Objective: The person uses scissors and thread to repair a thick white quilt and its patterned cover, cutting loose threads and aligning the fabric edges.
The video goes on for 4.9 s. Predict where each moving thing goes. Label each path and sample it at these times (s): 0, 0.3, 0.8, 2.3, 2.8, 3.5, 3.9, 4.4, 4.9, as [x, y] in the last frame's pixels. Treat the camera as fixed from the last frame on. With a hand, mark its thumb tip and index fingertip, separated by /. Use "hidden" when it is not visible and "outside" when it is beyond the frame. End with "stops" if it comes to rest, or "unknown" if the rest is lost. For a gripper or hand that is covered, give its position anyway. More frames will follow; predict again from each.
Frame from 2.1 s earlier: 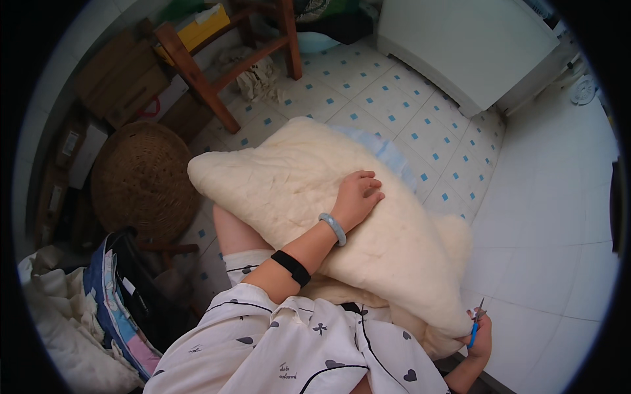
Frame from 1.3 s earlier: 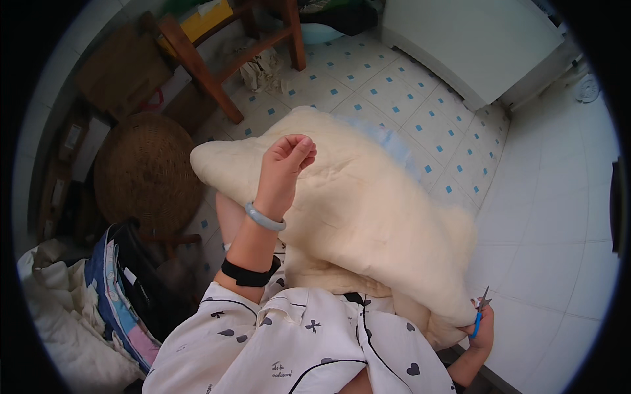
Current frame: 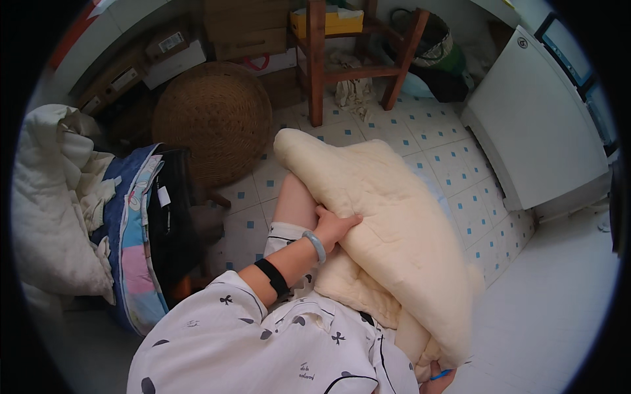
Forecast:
thick cream-white quilt: [389, 236] [399, 225] [416, 181] [162, 264] [173, 260] [190, 244] [282, 161] [163, 175] [126, 245]
blue-handled scissors: [446, 372] hidden hidden [176, 373] [49, 237] [181, 84] [147, 59] [114, 36] [91, 20]
left hand: [364, 216]/[335, 205] [371, 132]/[357, 115] unknown
right hand: [434, 360]/[455, 351] [472, 313]/[493, 295] [565, 337]/[589, 253] outside/[182, 356] [53, 262]/[56, 206] [156, 92]/[143, 94] outside unknown

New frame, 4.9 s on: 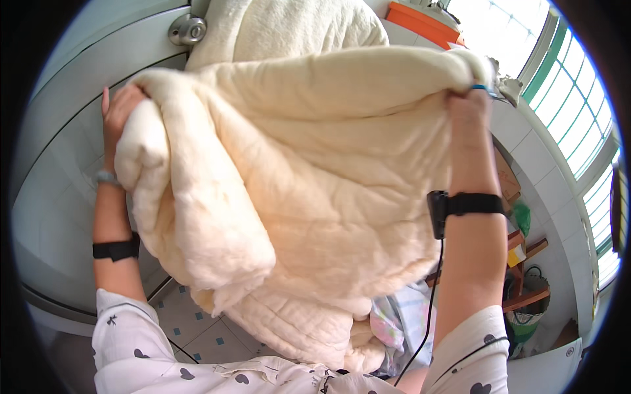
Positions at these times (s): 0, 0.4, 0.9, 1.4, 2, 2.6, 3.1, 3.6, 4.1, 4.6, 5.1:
thick cream-white quilt: [296, 187] [280, 210] [306, 213] [306, 213] [306, 213] [306, 213] [306, 213] [306, 213] [306, 213] [314, 216] [333, 220]
blue-handled scissors: [485, 92] [446, 181] [378, 280] [376, 311] [388, 291] [369, 271] [366, 271] [380, 277] [388, 277] [393, 283] [394, 286]
light blue patterned quilt cover: [404, 320] [404, 320] [410, 305] [418, 301] [409, 287] [408, 283] [408, 284] [408, 286] [414, 296] [419, 302] [418, 302]
left hand: [150, 114]/[148, 100] [159, 193]/[168, 181] [339, 283]/[353, 279] [359, 256]/[352, 246] [358, 266]/[344, 241] [357, 269]/[346, 244] [356, 269]/[346, 242] [359, 272]/[346, 243] [359, 284]/[364, 256] [347, 258]/[346, 238] [354, 264]/[361, 244]
right hand: [475, 77]/[469, 70] [438, 173]/[429, 182] [369, 287]/[377, 285] [365, 314]/[375, 315] [381, 292]/[375, 302] [374, 265]/[366, 284] [372, 263]/[363, 281] [386, 270]/[371, 284] [375, 272]/[378, 277] [379, 278]/[384, 280] [380, 281]/[383, 284]

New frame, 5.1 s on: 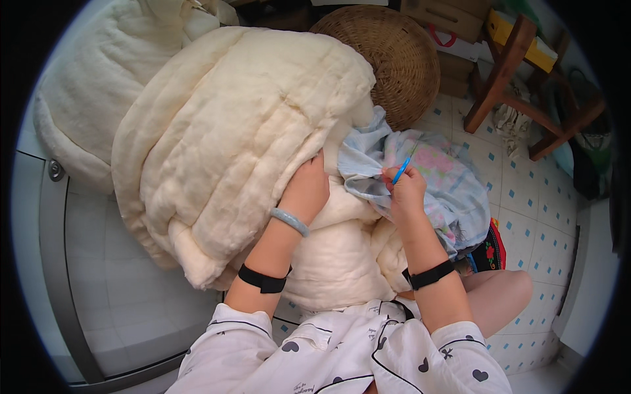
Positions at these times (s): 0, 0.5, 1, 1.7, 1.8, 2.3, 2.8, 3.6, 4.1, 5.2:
thick cream-white quilt: [251, 158] [238, 170] [238, 170] [238, 170] [238, 170] [238, 170] [252, 165] stops
blue-handled scissors: [405, 164] [376, 174] [363, 181] [360, 180] [360, 180] [388, 165] [421, 173] [422, 178] [390, 187] [383, 189]
left hand: [330, 173]/[322, 147] [367, 199]/[370, 191] [371, 201]/[373, 195] [372, 200]/[374, 192] [374, 202]/[377, 194] [387, 217]/[397, 209] [359, 190]/[342, 158] [393, 206]/[398, 191] [399, 214]/[401, 208] [405, 215]/[409, 206]
right hand: [383, 169]/[391, 170] [386, 180]/[391, 179] [381, 177]/[381, 178] [377, 176]/[378, 180] [377, 176]/[377, 181] [378, 182]/[396, 176] [405, 173]/[415, 170] [407, 191]/[418, 189] [407, 188]/[408, 186] [402, 189]/[403, 190]

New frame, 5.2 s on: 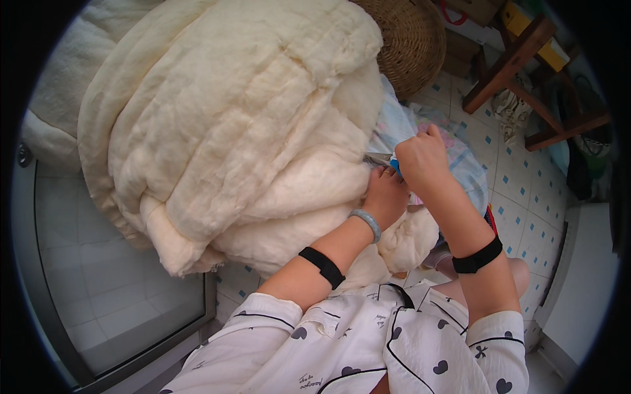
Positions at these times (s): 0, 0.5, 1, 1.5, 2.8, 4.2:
thick cream-white quilt: [237, 136] [237, 136] [267, 127] [267, 118] [298, 131] [271, 134]
blue-handled scissors: [387, 161] [445, 165] [493, 175] [492, 192] [526, 230] [425, 204]
light blue patterned quilt cover: [434, 158] [436, 162] [434, 162] [446, 171] [462, 186] [461, 179]
left hand: [406, 191]/[411, 181] [427, 210]/[437, 195] [362, 148]/[348, 118] [360, 135]/[351, 116] [424, 184]/[427, 153] [466, 249]/[470, 228]
right hand: [408, 163]/[409, 164] [424, 168]/[435, 170] [474, 170]/[473, 170] [478, 194]/[480, 192] [512, 222]/[510, 219] [436, 205]/[437, 205]

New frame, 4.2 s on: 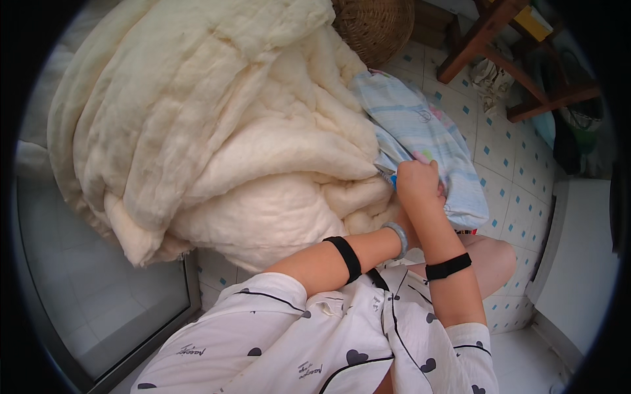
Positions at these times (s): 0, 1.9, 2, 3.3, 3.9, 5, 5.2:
thick cream-white quilt: [212, 133] [212, 133] [212, 133] [224, 111] [215, 116] [227, 118] [222, 120]
blue-handled scissors: [390, 176] [421, 274] [409, 277] [565, 278] [530, 193] [537, 219] [555, 230]
light blue patterned quilt cover: [429, 148] [479, 179] [477, 180] [482, 223] [437, 183] [488, 205] [473, 193]
left hand: [440, 223]/[442, 200] [409, 129]/[391, 123] [407, 129]/[391, 122] [402, 149]/[437, 112] [327, 164]/[334, 149] [432, 174]/[454, 114] [404, 140]/[405, 105]
right hand: [404, 177]/[404, 176] [398, 282]/[411, 269] [394, 281]/[407, 268] [549, 267]/[554, 260] [518, 191]/[523, 196] [510, 225]/[517, 210] [531, 224]/[537, 219]

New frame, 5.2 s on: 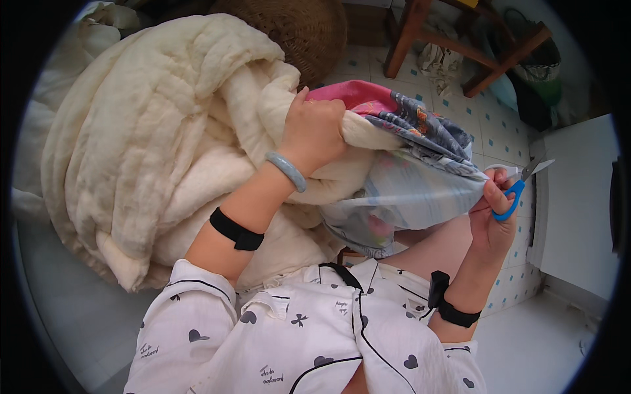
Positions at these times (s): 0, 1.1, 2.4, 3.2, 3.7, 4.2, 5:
thick cream-white quilt: [187, 153] [203, 154] [172, 172] stops
blue-handled scissors: [520, 183] [435, 188] [393, 205] outside hidden outside [378, 198]
light blue patterned quilt cover: [409, 167] [410, 164] [493, 356] [493, 356] [493, 356] [493, 356] [388, 158]
small metal piece: hidden hidden [542, 301] outside hidden hidden hidden
left hand: [346, 138]/[339, 106] [366, 180]/[332, 128] [543, 302]/[540, 294] outside/[476, 383] [463, 320]/[472, 308] [415, 261]/[423, 254] [345, 182]/[345, 186]
right hand: [489, 184]/[497, 178] [410, 187]/[413, 172] [378, 205]/[390, 203] outside unknown

